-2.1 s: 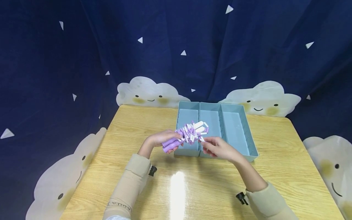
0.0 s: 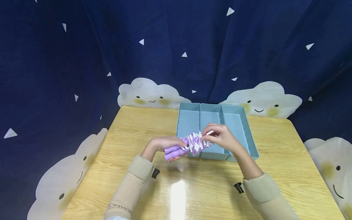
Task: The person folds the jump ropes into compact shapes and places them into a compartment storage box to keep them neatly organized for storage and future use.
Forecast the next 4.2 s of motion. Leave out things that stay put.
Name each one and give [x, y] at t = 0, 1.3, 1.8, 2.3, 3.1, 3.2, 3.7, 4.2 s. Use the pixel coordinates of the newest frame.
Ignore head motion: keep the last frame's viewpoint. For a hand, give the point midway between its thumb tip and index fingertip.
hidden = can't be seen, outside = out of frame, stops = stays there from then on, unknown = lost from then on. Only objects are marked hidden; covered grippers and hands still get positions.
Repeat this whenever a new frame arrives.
right hand: [204, 138] [208, 134] [209, 131] [209, 129] [209, 129] [210, 130] [213, 133] [213, 130]

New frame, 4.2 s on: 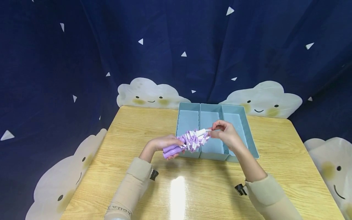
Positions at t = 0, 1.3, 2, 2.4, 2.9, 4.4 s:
purple and white beaded jump rope: [188, 142] [186, 140] [188, 141] [188, 140] [187, 131] [191, 123]
left hand: [184, 149] [183, 147] [185, 148] [184, 147] [186, 139] [195, 130]
right hand: [212, 131] [208, 128] [209, 127] [212, 124] [220, 115] [227, 127]

